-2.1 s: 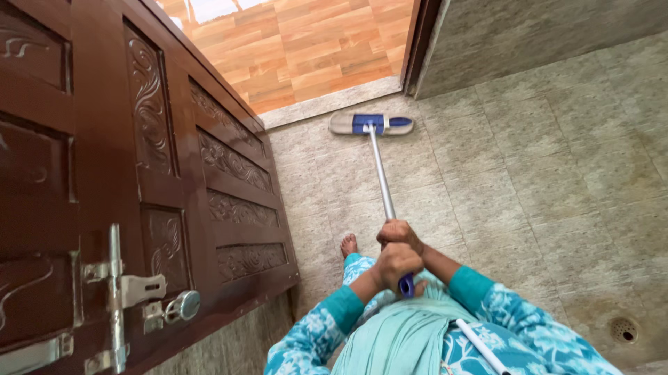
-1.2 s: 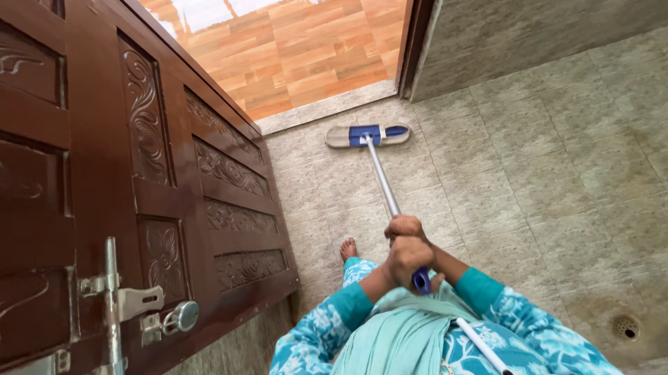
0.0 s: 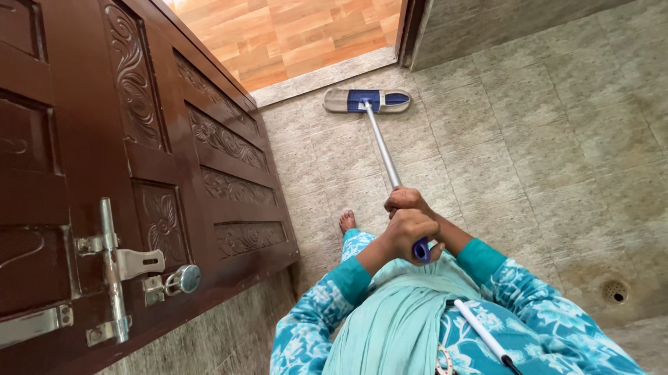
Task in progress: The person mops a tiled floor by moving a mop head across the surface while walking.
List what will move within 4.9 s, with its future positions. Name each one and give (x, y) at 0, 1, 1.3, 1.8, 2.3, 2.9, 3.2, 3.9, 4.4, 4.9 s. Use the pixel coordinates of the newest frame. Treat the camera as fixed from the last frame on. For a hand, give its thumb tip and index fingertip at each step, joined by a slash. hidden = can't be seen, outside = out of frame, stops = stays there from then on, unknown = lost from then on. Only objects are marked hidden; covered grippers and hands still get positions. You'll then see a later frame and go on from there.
blue flat mop with silver handle: (383, 148) (384, 141) (388, 154) (391, 144) (406, 153) (416, 158) (417, 152) (423, 157) (421, 139) (431, 157)
left hand: (441, 246)/(431, 238) (421, 256)/(418, 249) (422, 276)/(415, 269) (420, 258)/(416, 248) (437, 274)/(433, 263) (445, 279)/(440, 268) (446, 278)/(439, 265) (433, 282)/(429, 271) (409, 249)/(413, 241) (430, 275)/(424, 265)
right hand: (387, 212)/(390, 208) (381, 211)/(383, 209) (379, 221)/(382, 221) (384, 212)/(386, 208) (394, 219)/(398, 215) (404, 224)/(405, 220) (404, 223)/(408, 216) (400, 227)/(400, 221) (394, 210)/(396, 206) (399, 222)/(400, 218)

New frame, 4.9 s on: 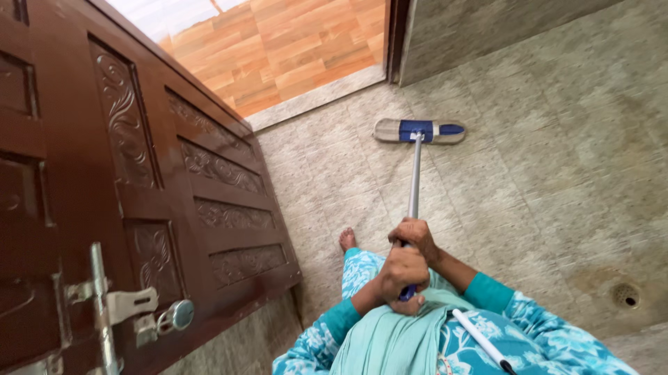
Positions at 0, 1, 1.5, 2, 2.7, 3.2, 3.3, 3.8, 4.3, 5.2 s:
blue flat mop with silver handle: (415, 178) (439, 178) (449, 164) (450, 181) (447, 185) (441, 167) (442, 168) (437, 185) (445, 165) (446, 166)
left hand: (418, 298)/(412, 288) (465, 314)/(456, 299) (465, 288)/(460, 271) (466, 325)/(463, 303) (466, 316)/(461, 293) (457, 278)/(452, 256) (457, 280)/(451, 260) (455, 316)/(452, 291) (455, 284)/(453, 263) (450, 287)/(447, 273)
right hand: (391, 242)/(391, 238) (422, 236)/(423, 238) (431, 228)/(431, 223) (425, 256)/(436, 255) (425, 250)/(434, 248) (423, 226)/(432, 226) (423, 226)/(431, 225) (418, 247)/(427, 249) (424, 227)/(434, 229) (419, 234)/(430, 236)

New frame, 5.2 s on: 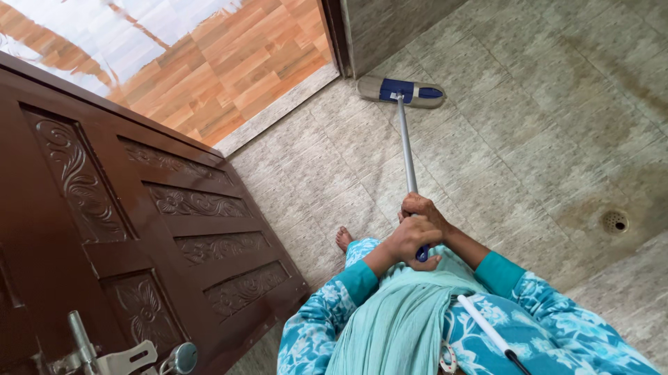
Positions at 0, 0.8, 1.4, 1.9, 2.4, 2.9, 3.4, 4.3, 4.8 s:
blue flat mop with silver handle: (406, 146) (406, 140) (408, 151) (410, 136) (413, 150) (412, 134) (417, 152) stops
left hand: (438, 259)/(432, 246) (428, 240)/(423, 235) (437, 255)/(428, 250) (432, 225)/(425, 221) (448, 250)/(436, 245) (434, 223)/(428, 220) (455, 256)/(444, 249) (451, 258)/(438, 250) (445, 256)/(434, 250)
right hand: (400, 216)/(410, 215) (398, 209)/(398, 207) (395, 222)/(400, 220) (395, 197)/(401, 195) (406, 219)/(407, 216) (402, 197)/(399, 194) (413, 219)/(413, 217) (408, 222)/(412, 220) (406, 215)/(408, 215)

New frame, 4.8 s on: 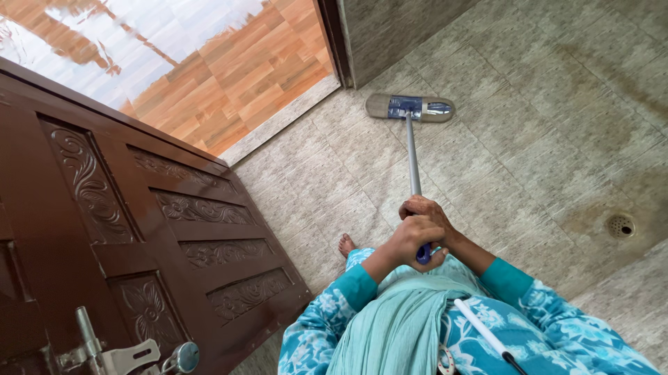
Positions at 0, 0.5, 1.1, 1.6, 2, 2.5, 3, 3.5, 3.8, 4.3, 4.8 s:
blue flat mop with silver handle: (412, 156) (414, 156) (416, 164) (415, 150) (414, 152) (414, 146) (414, 154) (418, 137) (418, 148) (424, 141) (423, 156)
left hand: (443, 253)/(431, 247) (449, 248)/(438, 244) (454, 260)/(446, 252) (452, 250)/(446, 242) (451, 250)/(443, 243) (445, 244)/(438, 235) (455, 254)/(445, 247) (445, 235)/(441, 230) (460, 247)/(452, 240) (462, 241)/(456, 234) (475, 259)/(464, 251)
right hand: (404, 215)/(407, 216) (408, 217)/(409, 214) (412, 222)/(410, 219) (414, 214)/(416, 212) (410, 212)/(413, 211) (410, 209)/(407, 205) (412, 216)/(408, 214) (412, 206)/(410, 203) (417, 214)/(416, 212) (423, 208)/(422, 206) (426, 218)/(426, 218)

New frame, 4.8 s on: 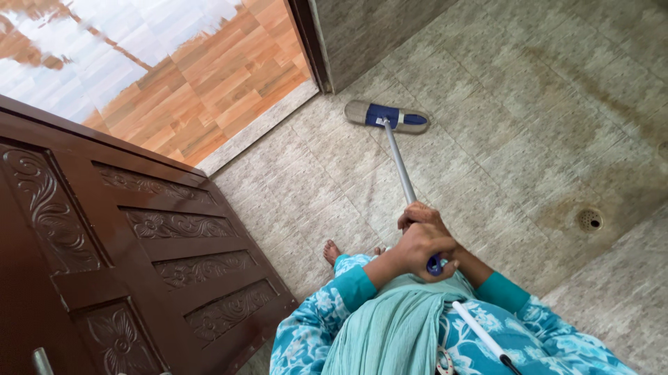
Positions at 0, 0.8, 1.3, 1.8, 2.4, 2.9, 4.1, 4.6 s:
blue flat mop with silver handle: (400, 164) (398, 171) (392, 157) (392, 171) (391, 160) (387, 167) (387, 157) (390, 169)
left hand: (453, 265)/(442, 258) (447, 275)/(437, 267) (433, 263)/(425, 256) (443, 280)/(434, 272) (433, 265)/(425, 257) (429, 267)/(418, 261) (419, 250)/(412, 245) (422, 288)/(412, 259)
right hand: (405, 225)/(405, 225) (400, 231)/(401, 230) (396, 223)/(396, 222) (398, 235)/(400, 235) (394, 225)/(396, 223) (388, 229)/(390, 227) (384, 220)/(386, 218) (387, 237)/(387, 230)

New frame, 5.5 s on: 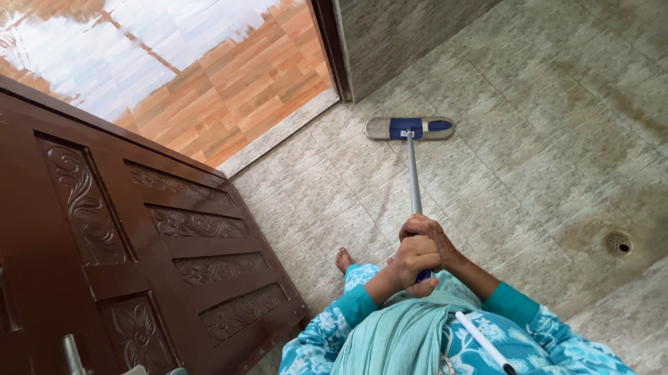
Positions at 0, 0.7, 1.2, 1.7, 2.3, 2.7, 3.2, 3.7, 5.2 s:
blue flat mop with silver handle: (413, 175) (417, 158) (427, 161) (425, 161) (428, 155) (426, 169) (424, 158) (424, 171) (427, 159)
left hand: (439, 280)/(435, 270) (436, 257)/(433, 235) (454, 264)/(459, 241) (449, 255)/(446, 237) (448, 254)/(446, 244) (452, 268)/(448, 258) (440, 254)/(436, 245) (452, 267)/(447, 257) (446, 260)/(444, 251)
right hand: (406, 237)/(407, 236) (407, 222)/(406, 218) (419, 221)/(418, 223) (419, 215)/(414, 211) (419, 214)/(422, 213) (416, 227)/(417, 227) (411, 217)/(414, 216) (415, 226)/(417, 228) (417, 222)/(420, 221)

